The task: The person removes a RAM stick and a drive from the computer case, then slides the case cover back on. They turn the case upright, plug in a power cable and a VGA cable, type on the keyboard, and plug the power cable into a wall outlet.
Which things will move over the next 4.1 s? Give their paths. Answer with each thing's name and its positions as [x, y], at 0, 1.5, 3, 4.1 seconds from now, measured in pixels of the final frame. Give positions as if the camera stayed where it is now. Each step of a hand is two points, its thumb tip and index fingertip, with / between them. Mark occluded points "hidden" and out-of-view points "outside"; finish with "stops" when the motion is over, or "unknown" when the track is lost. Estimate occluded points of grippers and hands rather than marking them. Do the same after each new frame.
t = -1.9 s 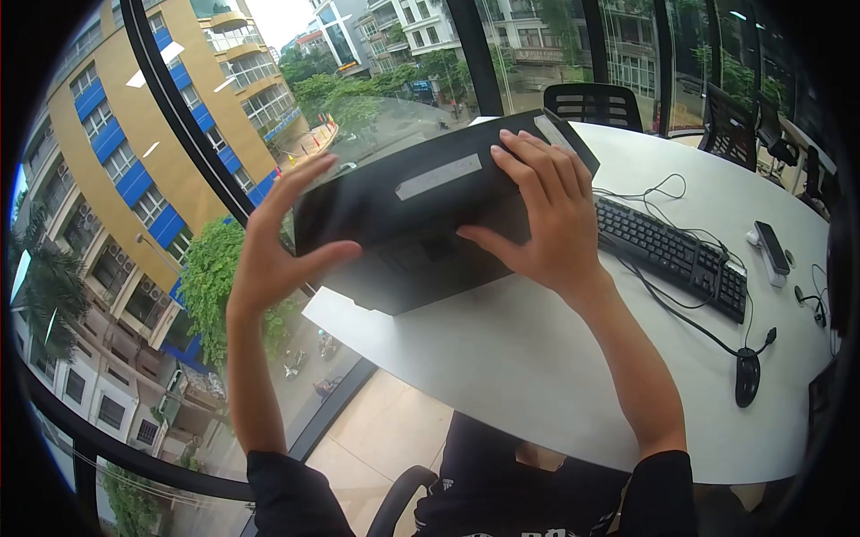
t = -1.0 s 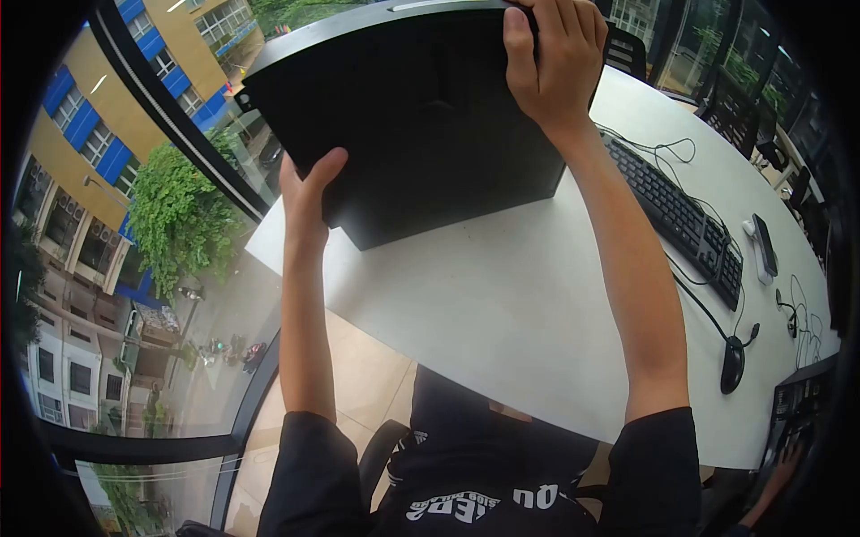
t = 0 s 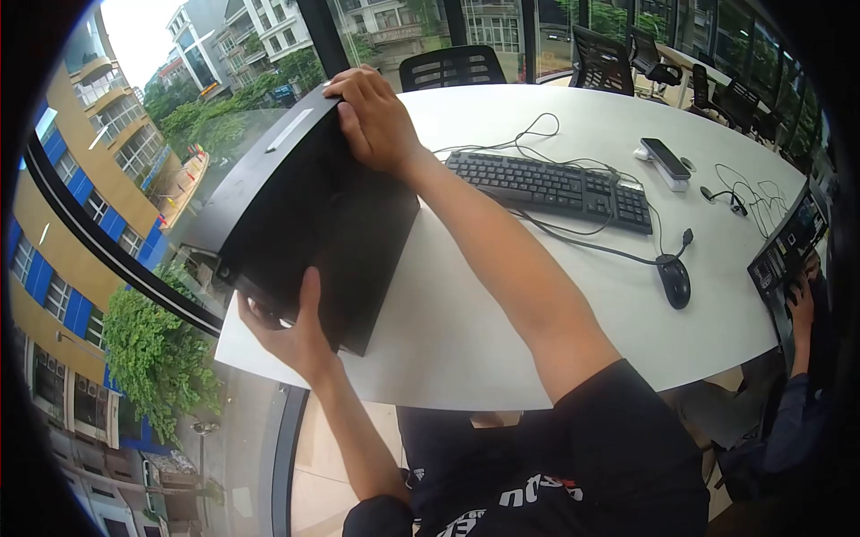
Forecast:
black computer case: [312, 222] [302, 229] [329, 207] [331, 175]
left hand: [309, 269]/[247, 277] [319, 335]/[276, 307] [374, 277]/[346, 246] [356, 243]/[332, 223]
right hand: [342, 110]/[334, 92] [367, 347]/[375, 251] [404, 278]/[384, 207] [389, 253]/[384, 208]

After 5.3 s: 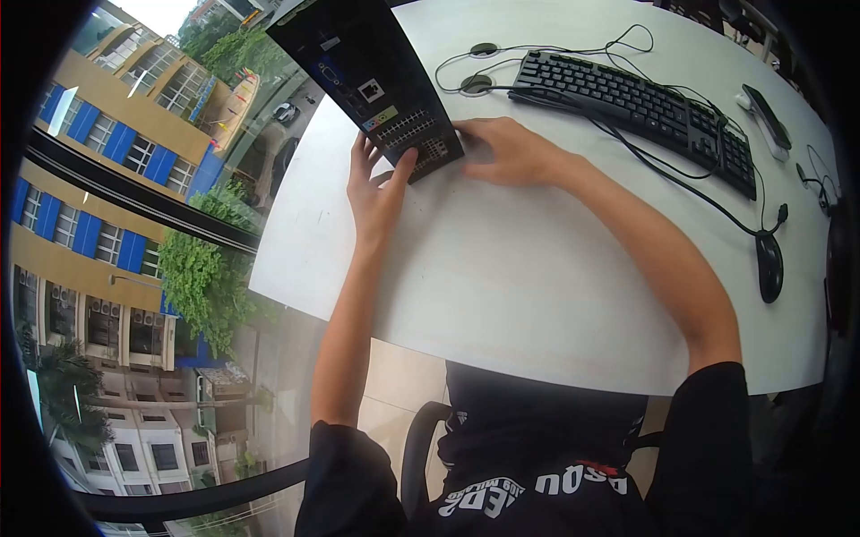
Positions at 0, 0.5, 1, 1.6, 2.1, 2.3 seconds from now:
black computer case: [370, 83] [384, 100] [366, 78] stops
thick black power cable: [652, 164] [649, 177] [584, 267] [605, 254] [642, 270] [610, 297]
thin black USB cable: [692, 176] [657, 180] [623, 277] [656, 279] [621, 249] [621, 249]
left hand: [413, 152]/[371, 126] [395, 159]/[372, 133] [595, 293]/[613, 244] [693, 287]/[691, 269] [711, 296]/[713, 278] [689, 357]/[688, 342]
right hand: [472, 163]/[456, 124] [656, 191]/[660, 180] [630, 254]/[630, 247] [746, 154]/[740, 153] [743, 149]/[740, 148] [740, 149]/[738, 146]

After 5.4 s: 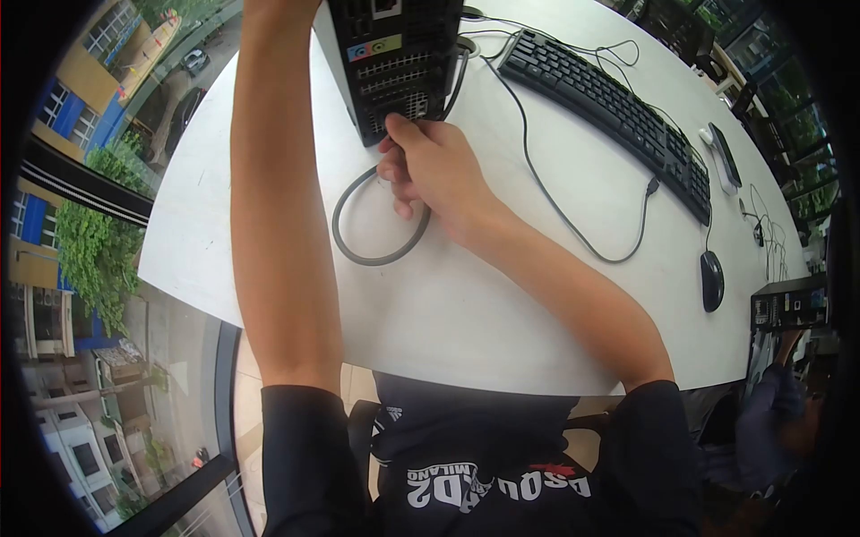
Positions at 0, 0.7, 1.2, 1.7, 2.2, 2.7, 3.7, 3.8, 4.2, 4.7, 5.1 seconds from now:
black computer case: hidden [373, 11] outside outside outside outside outside outside outside outside outside
thin black USB cable: [602, 258] [602, 258] [602, 258] [538, 146] [552, 227] [601, 245] [619, 161] [615, 166] [590, 172] [507, 210] [522, 227]
thin black USB cable: [490, 20] [490, 20] [490, 20] [490, 20] [490, 20] [490, 20] [490, 20] [490, 20] [490, 20] [490, 20] [526, 9]

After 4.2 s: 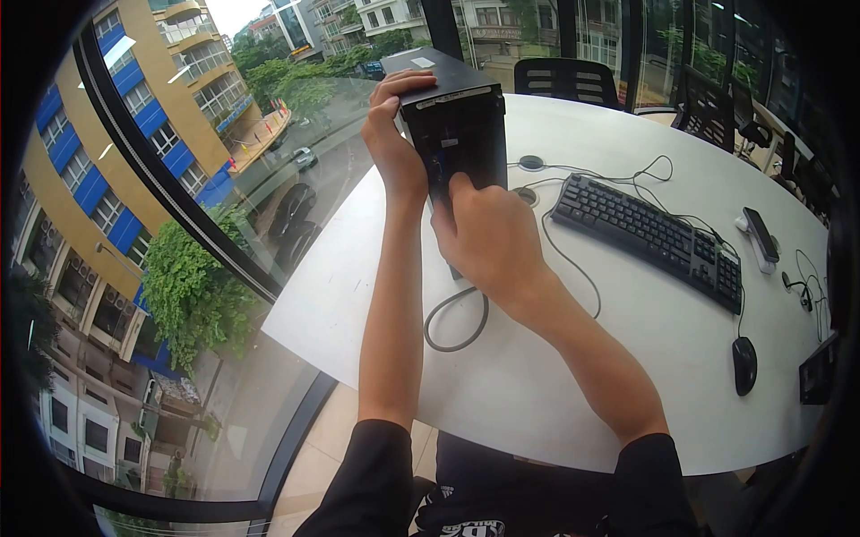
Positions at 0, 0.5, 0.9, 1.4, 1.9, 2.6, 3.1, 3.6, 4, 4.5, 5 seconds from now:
black computer case: [457, 148] [458, 146] [465, 166] [465, 168] [468, 169] [464, 170] [460, 173] [461, 174] [461, 173] [457, 165] [457, 163]
thin black USB cable: [595, 293] [540, 324] [550, 336] stops
thin black USB cable: [558, 166] [558, 166] [563, 167] [595, 173] [548, 244] [553, 254] [575, 130] [577, 256] [550, 262] [522, 276] [505, 291]
right hand: [448, 208]/[461, 211] [444, 210]/[467, 204] [585, 154]/[587, 152] [642, 185]/[641, 179] [605, 179]/[604, 183] [611, 272]/[617, 259] [690, 92]/[688, 81] [547, 157]/[547, 153] [515, 197]/[500, 189] [481, 209]/[487, 200] [470, 208]/[472, 205]

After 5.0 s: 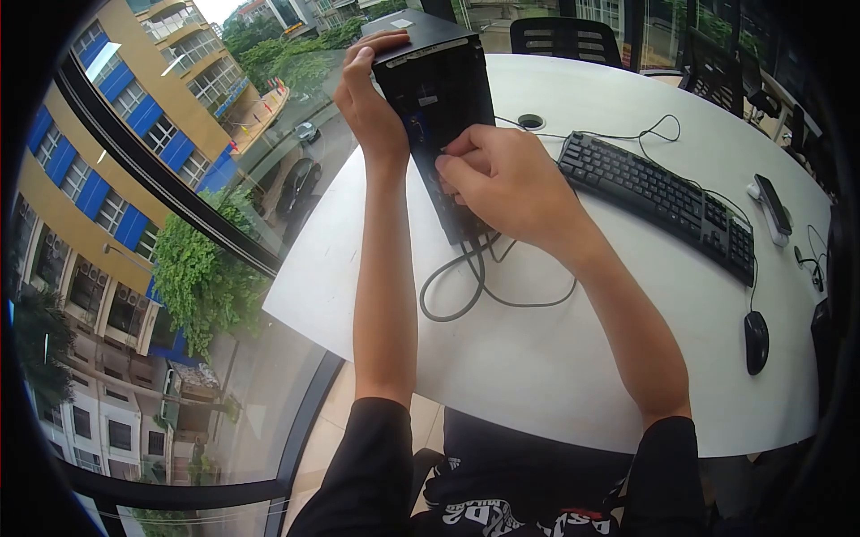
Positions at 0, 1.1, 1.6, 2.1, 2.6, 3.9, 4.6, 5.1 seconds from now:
black computer case: [438, 121] [438, 110] [435, 120] [459, 130] [455, 122] [472, 121] [460, 122] [464, 103]
black keyboard: [661, 199] [661, 199] [661, 199] [670, 203] [663, 239] [652, 273] [648, 263] [648, 263]
thin black USB cable: [500, 255] [580, 204] [584, 184] stops
left hand: [353, 57]/[404, 40] [355, 56]/[402, 41] [353, 59]/[400, 41] [355, 55]/[407, 36] [358, 51]/[409, 33] [373, 48]/[419, 29] [356, 85]/[377, 73] [395, 81]/[411, 89]
right hand: [452, 168]/[457, 165] [459, 149]/[467, 152] [431, 156]/[489, 78] [633, 216]/[661, 177] [645, 273]/[670, 243] [635, 311]/[664, 269] [580, 202]/[610, 138] [420, 129]/[467, 91]

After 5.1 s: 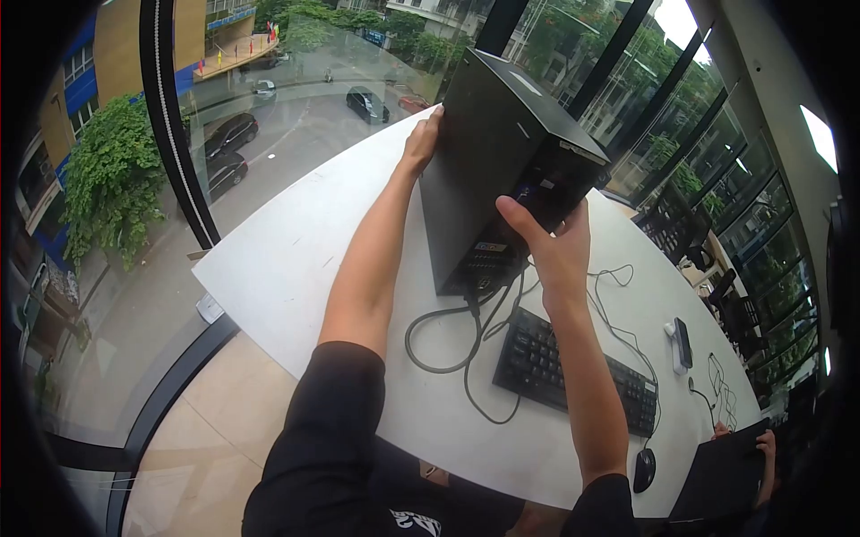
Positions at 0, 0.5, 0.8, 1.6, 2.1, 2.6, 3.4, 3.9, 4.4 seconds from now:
black computer case: [500, 175] [496, 172] [486, 169] [445, 189] [455, 188] stops
thick black power cable: [433, 369] [433, 369] [433, 369] [433, 369] [433, 369] [433, 369] [525, 370] [498, 363] [498, 363]
left hand: [438, 107]/[436, 120] [434, 107]/[432, 122] [404, 107]/[405, 127] [327, 143]/[337, 154] [322, 195]/[328, 184] [521, 392]/[514, 370] [552, 390]/[543, 351] [460, 342]/[461, 312] [537, 412]/[563, 403]
right hand: [504, 200]/[543, 183] [503, 207]/[546, 188] [513, 221]/[546, 189] [557, 249]/[551, 198] [580, 264]/[574, 236] [580, 413]/[605, 366] [585, 410]/[615, 371] stops

